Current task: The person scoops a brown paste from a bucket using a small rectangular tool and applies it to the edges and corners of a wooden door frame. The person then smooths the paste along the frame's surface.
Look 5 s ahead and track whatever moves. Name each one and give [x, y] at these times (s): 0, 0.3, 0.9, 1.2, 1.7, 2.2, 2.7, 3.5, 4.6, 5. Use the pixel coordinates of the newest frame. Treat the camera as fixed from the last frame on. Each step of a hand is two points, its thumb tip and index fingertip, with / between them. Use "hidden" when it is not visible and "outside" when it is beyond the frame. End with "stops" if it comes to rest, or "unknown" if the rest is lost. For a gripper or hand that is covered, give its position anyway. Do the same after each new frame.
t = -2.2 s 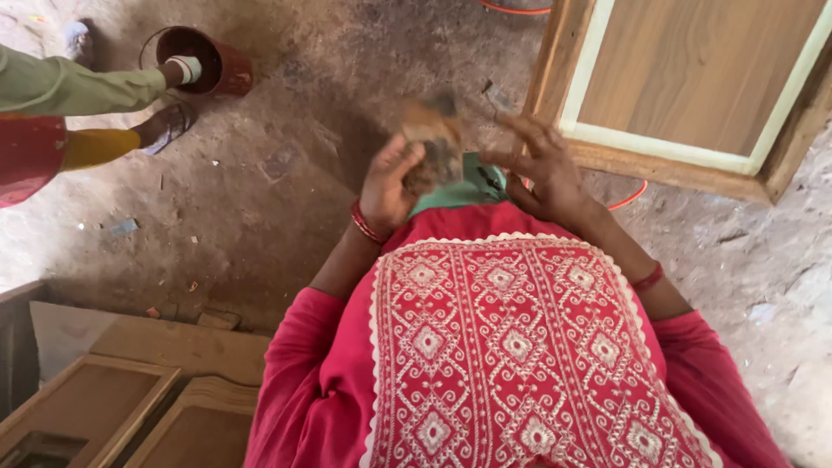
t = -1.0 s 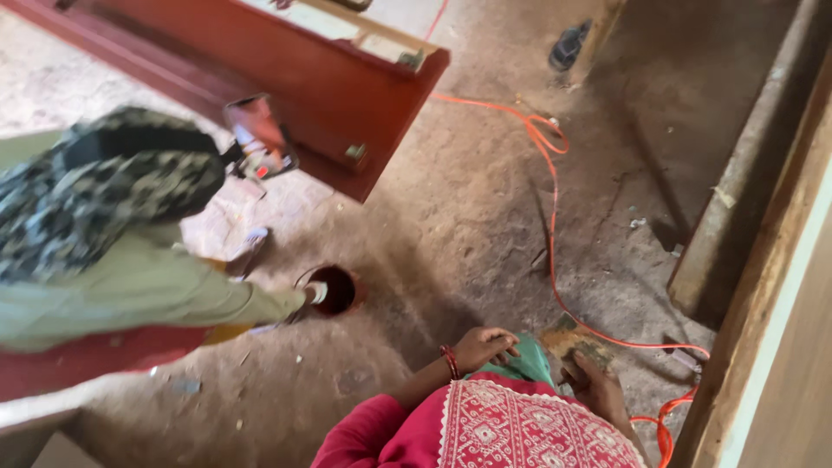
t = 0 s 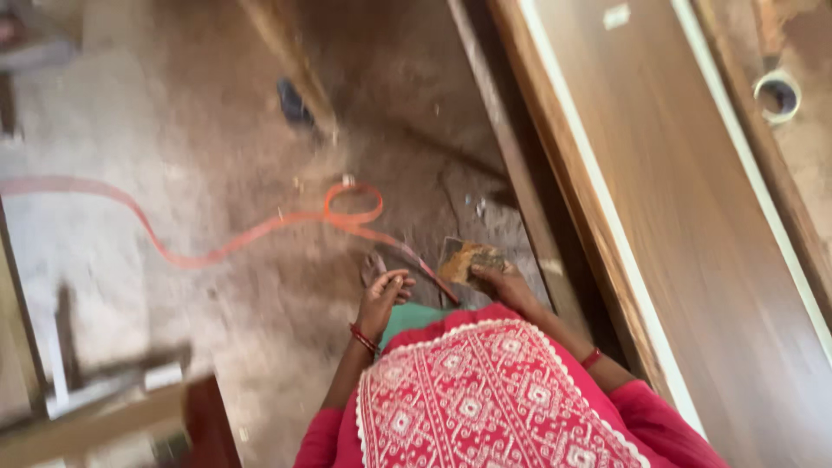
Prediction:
small rectangular metal scraper: [471, 261] [440, 196] [486, 12] outside outside outside outside outside outside outside
left hand: [398, 279]/[406, 273] [337, 207]/[347, 204] [337, 79]/[346, 79] outside outside outside outside outside outside outside
right hand: [475, 268]/[471, 261] [447, 208]/[442, 206] [483, 20]/[487, 13] outside outside outside outside outside outside outside

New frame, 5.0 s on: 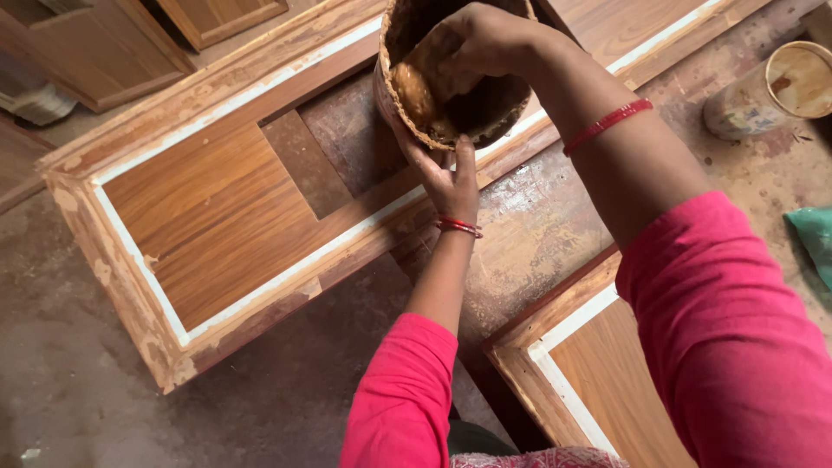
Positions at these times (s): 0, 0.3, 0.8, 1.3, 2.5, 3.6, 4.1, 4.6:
small rectangular metal scraper: [437, 70] [449, 55] hidden hidden [444, 84] [432, 73] [505, 156] [577, 237]
white and orange bucket of brown paste: [455, 68] [454, 67] [444, 59] [414, 77] [442, 68] [440, 70] [423, 98] [425, 79]
left hand: [464, 140]/[393, 123] [461, 135]/[392, 116] [414, 123]/[360, 117] [339, 121]/[344, 94] [446, 121]/[385, 106] [449, 122]/[385, 110] [428, 120]/[377, 113] [364, 77]/[325, 62]
right hand: [450, 77]/[433, 57] [457, 60]/[440, 32] [404, 48]/[407, 21] [407, 58]/[407, 43] [469, 86]/[443, 60] [438, 77]/[433, 64] unknown

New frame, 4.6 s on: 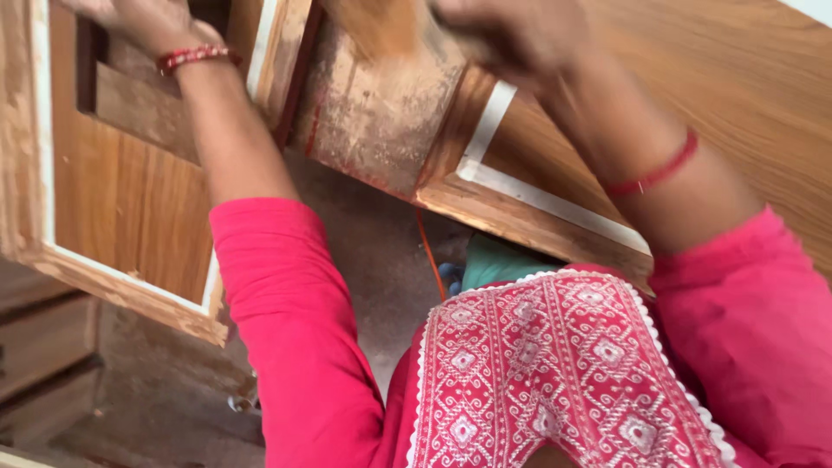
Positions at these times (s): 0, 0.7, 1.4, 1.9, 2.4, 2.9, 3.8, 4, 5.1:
small rectangular metal scraper: [403, 23] [645, 180] [766, 203] [701, 129] outside outside outside outside outside
left hand: outside outside [371, 213]/[362, 200] [99, 80]/[87, 54] outside outside outside outside outside
right hand: [447, 15]/outside [660, 186]/[659, 167] [783, 204]/[782, 185] [715, 125]/[716, 101] outside outside outside outside outside

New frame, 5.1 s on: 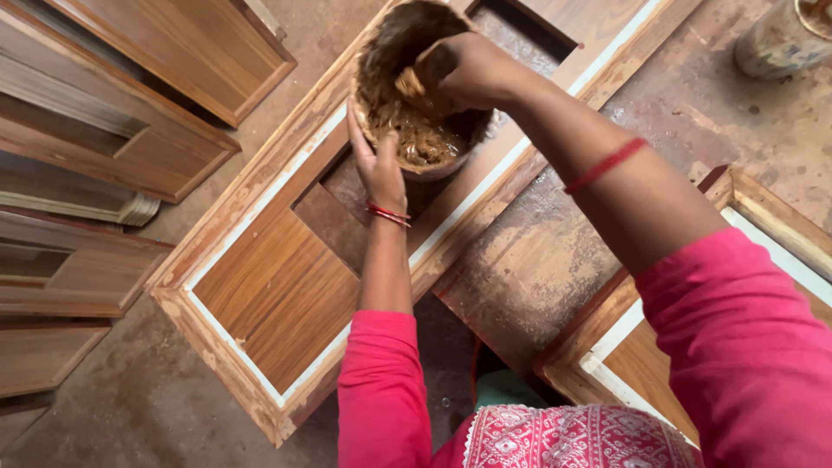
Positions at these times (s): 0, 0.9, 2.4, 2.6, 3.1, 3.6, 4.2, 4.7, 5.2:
small rectangular metal scraper: [426, 78] [436, 84] [678, 50] outside hidden hidden [422, 65] [435, 96] [468, 102]
white and orange bucket of brown paste: [422, 88] [440, 85] [427, 107] stops
left hand: [390, 136]/[348, 100] [391, 101]/[366, 72] [475, 155]/[464, 137] [568, 190]/[558, 174] [567, 309]/[561, 296] [458, 285]/[450, 266] [415, 283]/[414, 267] [387, 182]/[385, 164] [394, 206]/[395, 189]
right hand: [443, 96]/[424, 76] [440, 106]/[418, 94] [700, 46]/[694, 22] outside unknown

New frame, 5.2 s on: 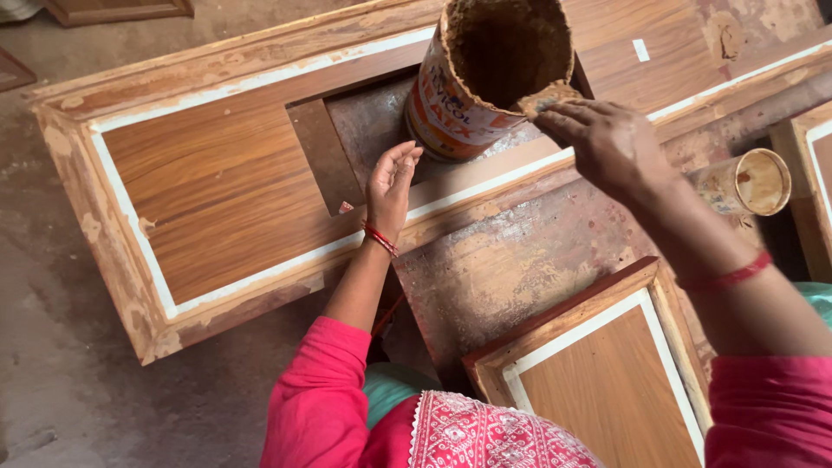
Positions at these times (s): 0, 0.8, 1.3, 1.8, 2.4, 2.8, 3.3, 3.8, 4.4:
small rectangular metal scraper: [549, 101] [554, 76] [604, 250] [643, 386] [527, 374] [526, 378] [608, 329] [617, 336] hidden
left hand: [408, 160]/[413, 144] [411, 183]/[416, 170] [408, 203]/[415, 189] [454, 280]/[459, 270] [452, 286]/[457, 269] [457, 287]/[460, 269] [452, 290]/[459, 273] stops
right hand: [565, 119]/[537, 111] [578, 61]/[543, 71] unknown

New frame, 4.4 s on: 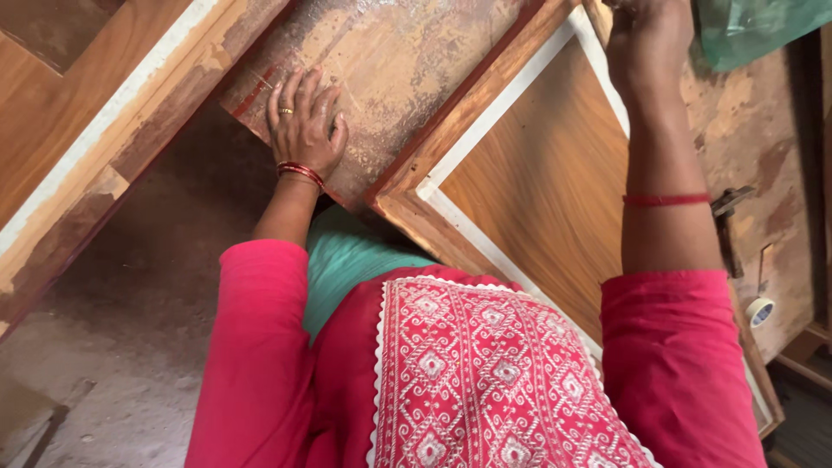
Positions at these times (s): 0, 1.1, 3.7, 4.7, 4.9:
right hand: [630, 12]/[617, 1] outside unknown

